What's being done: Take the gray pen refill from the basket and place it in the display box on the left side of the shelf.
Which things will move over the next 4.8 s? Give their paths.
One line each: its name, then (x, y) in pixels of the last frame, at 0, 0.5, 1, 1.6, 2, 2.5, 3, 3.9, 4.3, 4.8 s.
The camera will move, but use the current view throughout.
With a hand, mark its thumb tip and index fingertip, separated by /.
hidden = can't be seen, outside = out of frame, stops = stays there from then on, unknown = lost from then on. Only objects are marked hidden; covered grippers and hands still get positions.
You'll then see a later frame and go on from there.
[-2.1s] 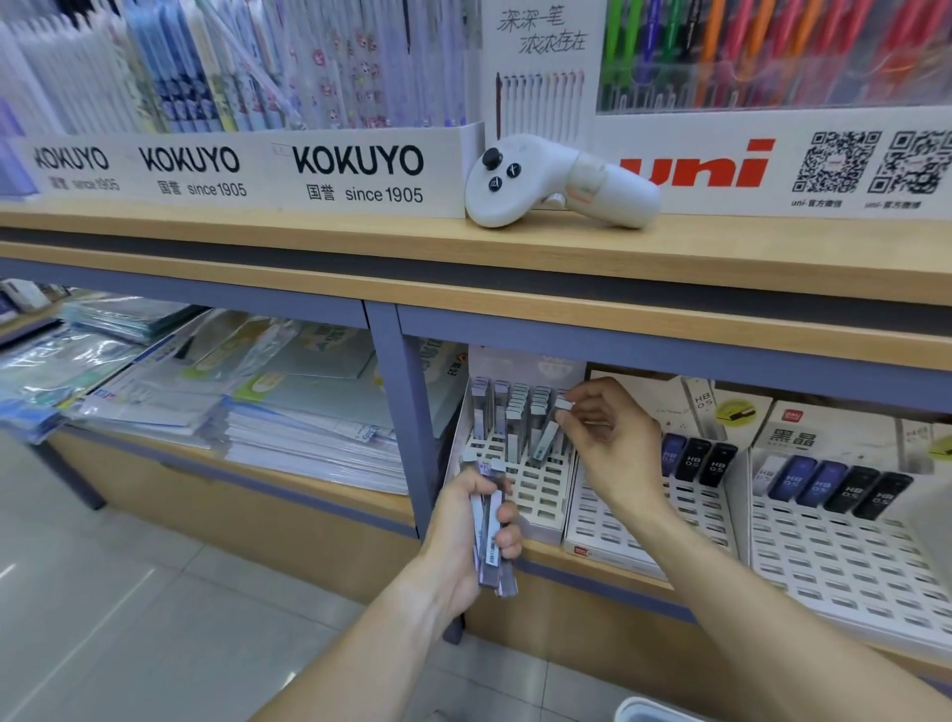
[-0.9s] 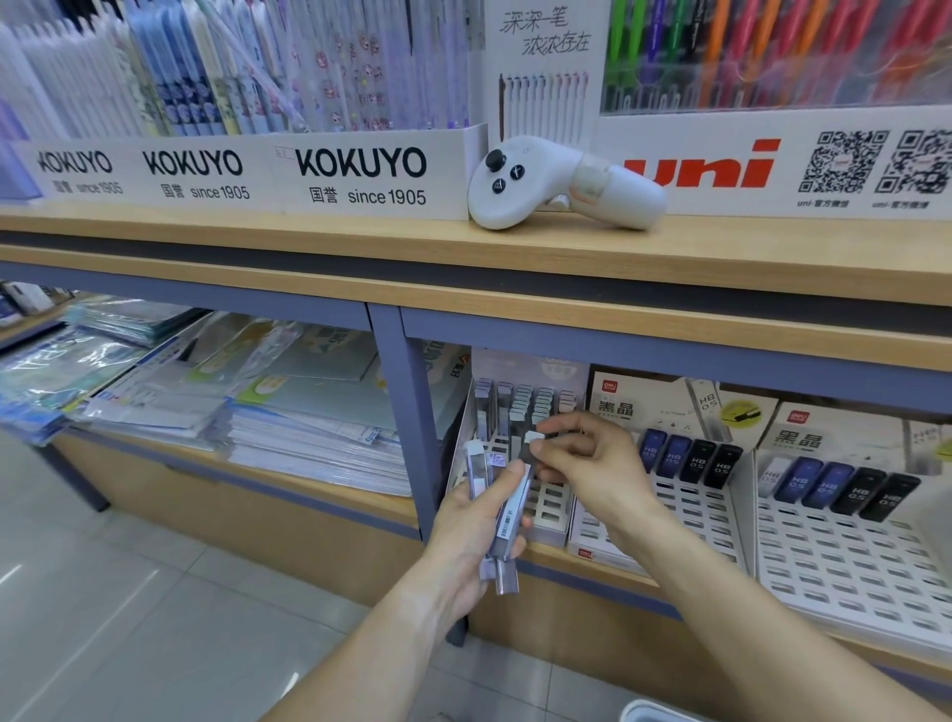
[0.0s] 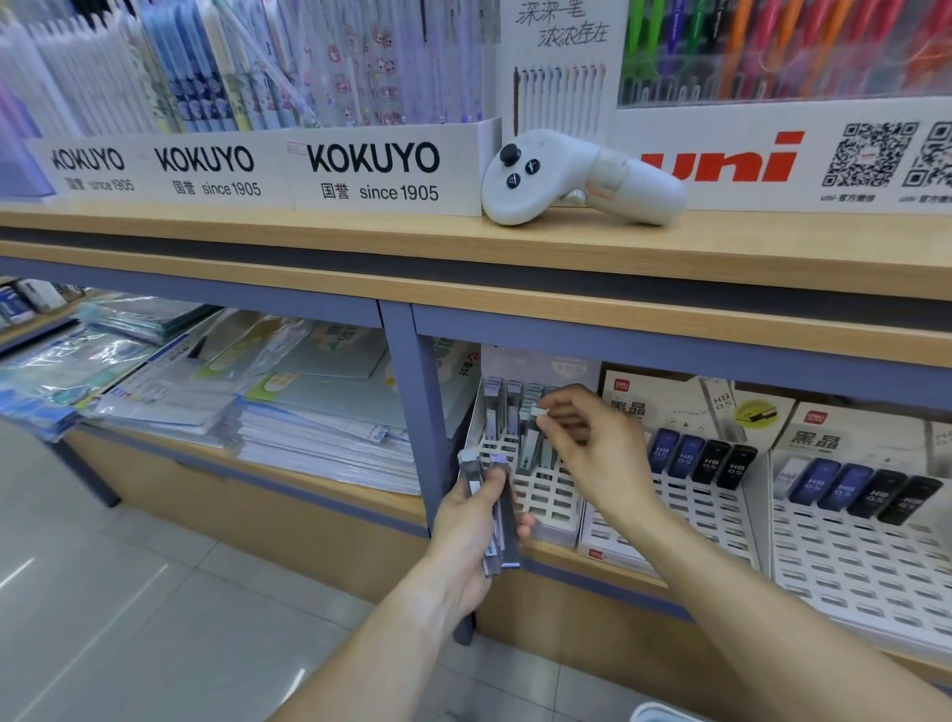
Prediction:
bunch of gray refill cases: (492, 515) (491, 503) (494, 496) (463, 510) (480, 517) (486, 511) (489, 506) hidden hidden hidden
gray refill case with purple cap: hidden (523, 482) (522, 483) (507, 430) (493, 409) (491, 408) (507, 407) hidden hidden hidden
gray refill case: hidden hidden hidden hidden hidden (491, 510) (494, 499) (571, 429) (559, 444) (554, 448)
left hand: (503, 469)/(512, 474) (533, 464)/(520, 482) (558, 472)/(514, 480) (490, 444)/(502, 486) (478, 487)/(494, 501) (483, 482)/(505, 488) (492, 467)/(515, 475) (487, 491)/(526, 496) (495, 487)/(522, 486) (509, 499)/(506, 486)
right hand: (540, 419)/(538, 408) (528, 431)/(524, 415) (519, 444)/(545, 442) (516, 386)/(525, 378) (493, 390)/(494, 381) (497, 401)/(498, 392) (513, 388)/(512, 400) (584, 411)/(603, 395) (570, 428)/(576, 413) (563, 438)/(559, 421)

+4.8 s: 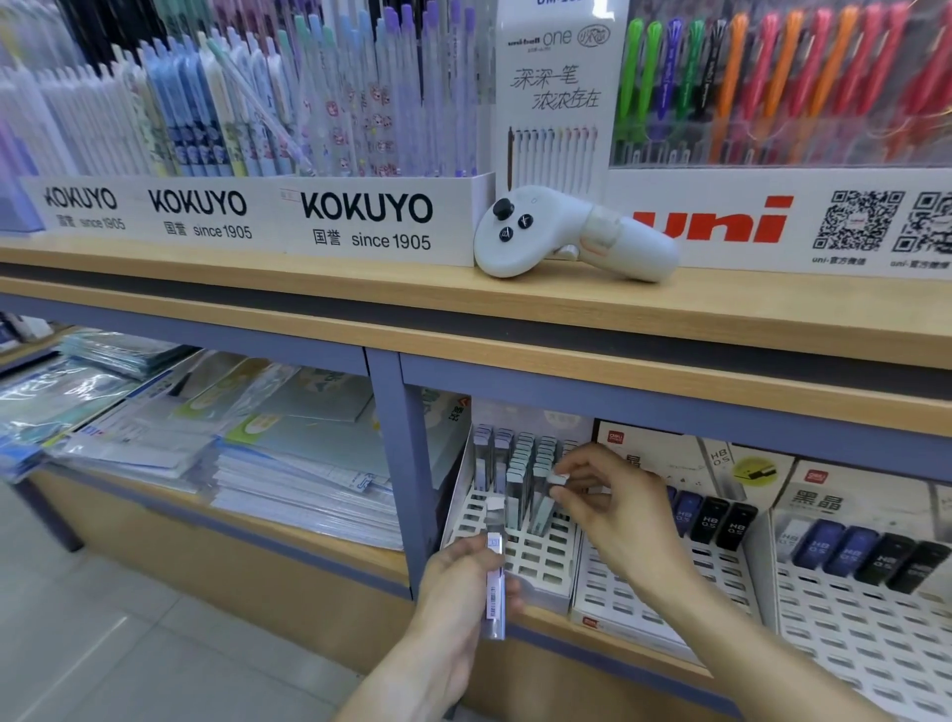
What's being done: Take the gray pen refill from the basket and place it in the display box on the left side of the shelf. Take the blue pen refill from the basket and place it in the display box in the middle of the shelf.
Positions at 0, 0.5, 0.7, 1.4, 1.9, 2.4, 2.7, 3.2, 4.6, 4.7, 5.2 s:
gray refill case with pink cap: (495, 570) (525, 567) (553, 571) (567, 493) (566, 490) (571, 496) (571, 496) (571, 496) hidden hidden hidden
bunch of gray and blue refill cases: hidden hidden hidden hidden hidden hidden hidden hidden (677, 642) (641, 611) (645, 608)
blue HB refill case: hidden hidden hidden hidden hidden hidden hidden hidden (746, 706) (719, 656) (793, 618)
left hand: (498, 560)/(495, 545) (538, 577)/(531, 552) (556, 580)/(549, 551) (529, 575)/(544, 551) (532, 573)/(541, 559) (597, 598)/(599, 593) outside outside (744, 632)/(721, 622) (691, 586)/(679, 581) (697, 563)/(685, 592)
right hand: (555, 493)/(551, 476) (551, 515)/(559, 483) (572, 536)/(581, 508) (576, 490)/(575, 472) (584, 503)/(571, 463) (643, 612)/(650, 568) outside outside outside/(774, 712) (747, 721)/(742, 663) (810, 680)/(778, 535)

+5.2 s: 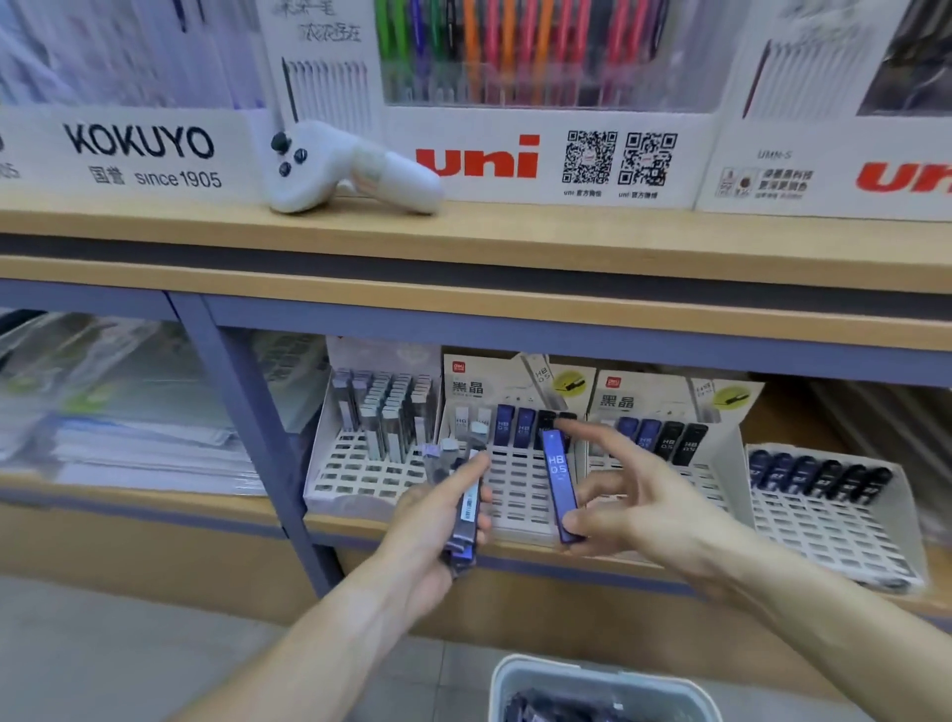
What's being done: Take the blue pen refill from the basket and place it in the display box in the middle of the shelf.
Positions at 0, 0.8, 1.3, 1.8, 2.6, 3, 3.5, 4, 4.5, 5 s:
bunch of gray and blue refill cases: (460, 499) (455, 502) (446, 505) (447, 514) (305, 528) (303, 523) (299, 516) (326, 537) (326, 530) (327, 526)
blue HB refill case: (561, 485) (503, 430) stops
gray refill case: hidden (467, 475) (475, 470) (490, 475) (361, 430) (351, 446) hidden hidden hidden hidden
gray refill case: hidden hidden hidden hidden (323, 500) (326, 486) (337, 466) (400, 433) (395, 437) (382, 447)
blue HB refill case: hidden hidden hidden hidden (307, 557) (297, 556) (302, 551) (326, 545) (333, 516) (335, 509)
left hand: (499, 457)/(495, 482) (473, 472)/(482, 479) (480, 468)/(488, 477) (486, 471)/(492, 477) (325, 489)/(348, 501) (322, 475)/(341, 493) (328, 462)/(342, 483) (346, 478)/(368, 501) (347, 481)/(363, 504) (342, 487)/(361, 496)
right hand: (566, 526)/(555, 425) (509, 425)/(506, 405) (516, 424)/(503, 407) (499, 442)/(512, 422) (371, 416)/(374, 398) (356, 435)/(355, 420) (384, 430)/(369, 402) (418, 405)/(434, 384) (407, 421)/(409, 403) (392, 443)/(378, 415)

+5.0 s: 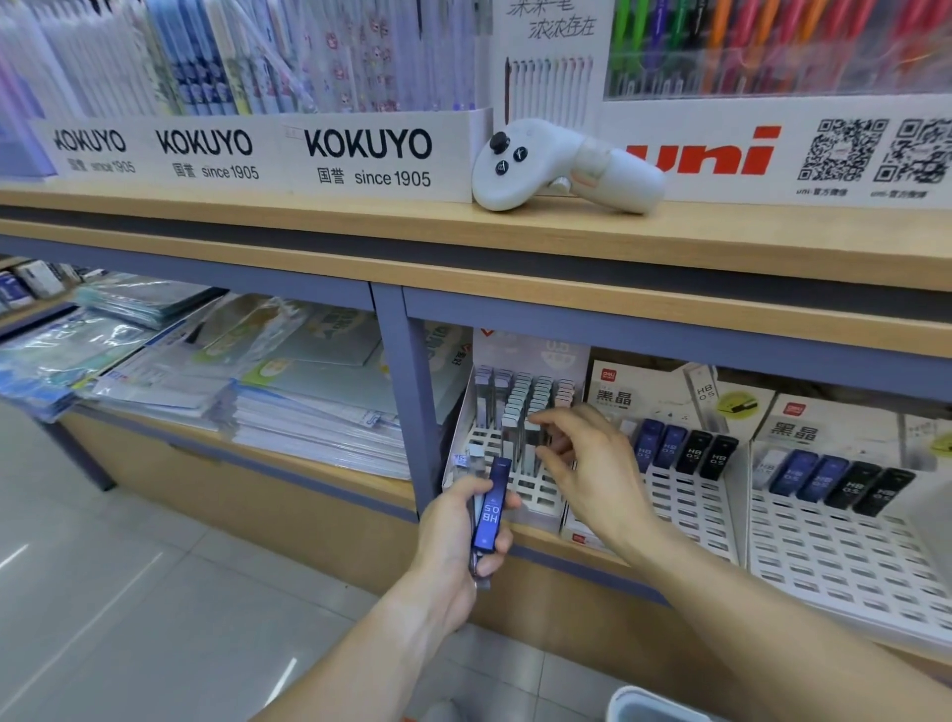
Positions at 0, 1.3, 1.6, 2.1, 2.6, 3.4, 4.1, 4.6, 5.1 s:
bunch of gray and blue refill cases: (478, 521) (587, 530) (598, 535) (593, 530) (585, 534) hidden hidden hidden hidden
blue HB refill case: (491, 506) (676, 527) (708, 463) (678, 456) (673, 456) (665, 456) stops
gray refill case: hidden hidden hidden (604, 513) (614, 502) (516, 445) (506, 441) (500, 453) (503, 457)
gray refill case with purple cap: hidden hidden hidden hidden hidden (465, 528) (469, 518) (476, 510) (480, 494)
left hand: (492, 485)/(511, 497) (616, 486)/(636, 516) (609, 506)/(630, 512) (609, 493)/(626, 508) (616, 497)/(620, 501) (471, 493)/(488, 504) (467, 486)/(479, 488) (485, 493)/(479, 466) (496, 490)/(479, 458)
right hand: (540, 447)/(529, 417) (676, 537)/(666, 462) (713, 458)/(721, 425) (687, 457)/(688, 429) (637, 457)/(641, 433) (531, 433)/(535, 418) (516, 421)/(513, 407) (507, 437)/(503, 428) (517, 438)/(505, 428)

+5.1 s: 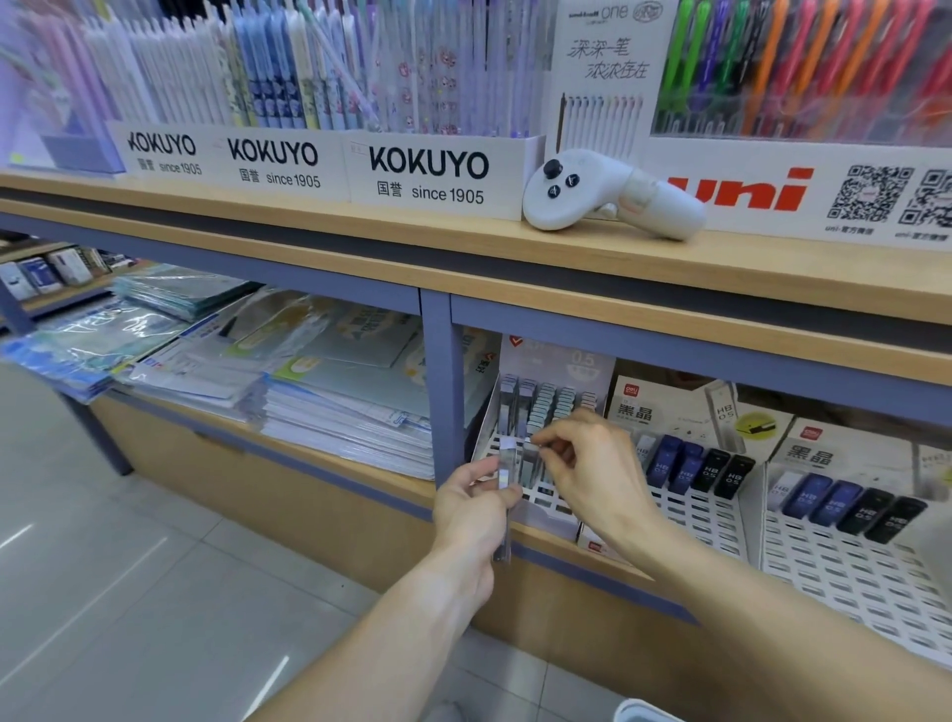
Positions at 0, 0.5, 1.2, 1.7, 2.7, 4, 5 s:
gray refill case with purple cap: (506, 496) (498, 497) (512, 451) (506, 401) (517, 413) hidden hidden
left hand: (522, 493)/(505, 461) (513, 496)/(497, 466) (519, 474)/(507, 448) (499, 479)/(489, 446) (502, 484)/(497, 456) outside outside
right hand: (544, 444)/(533, 434) (540, 452)/(530, 434) (516, 430)/(525, 407) (509, 383)/(514, 371) (513, 405)/(508, 381) outside outside

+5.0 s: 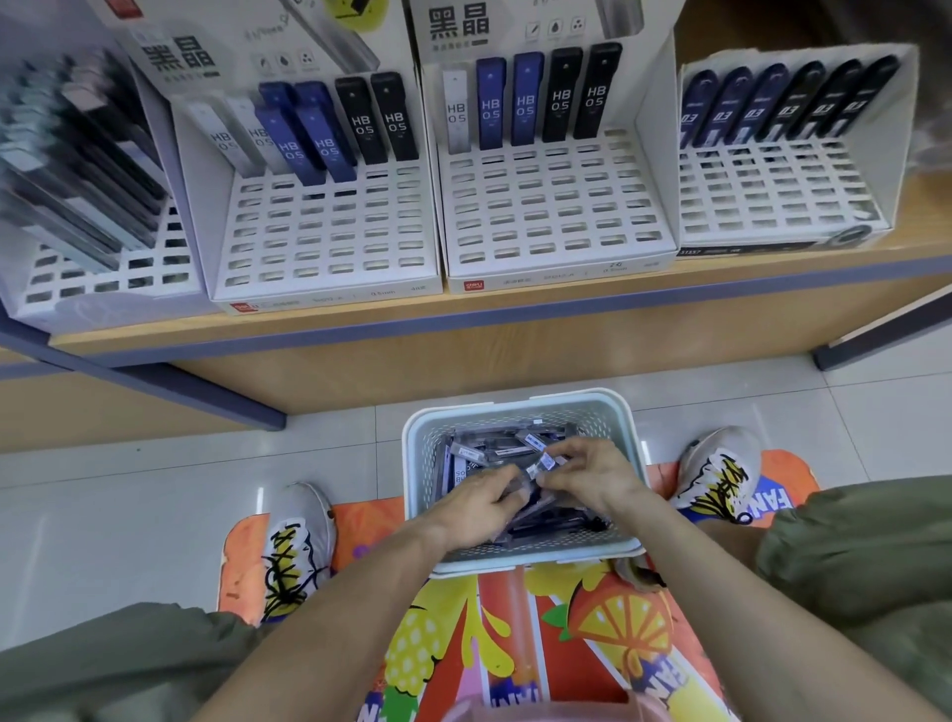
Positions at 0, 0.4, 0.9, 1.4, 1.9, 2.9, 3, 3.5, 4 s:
bunch of gray and blue refill cases: (515, 493) (508, 479) (404, 491) outside outside outside outside outside outside
gray refill case with purple cap: (544, 460) (561, 481) (501, 410) outside outside outside outside hidden hidden
gray refill case with purple cap: hidden (535, 477) (455, 474) outside outside outside outside outside outside
left hand: (528, 488)/(523, 495) (553, 480)/(544, 477) (482, 483)/(474, 469) outside outside outside outside outside outside
right hand: (540, 485)/(546, 460) (575, 416)/(579, 419) (505, 388)/(504, 368) outside outside outside outside outside outside

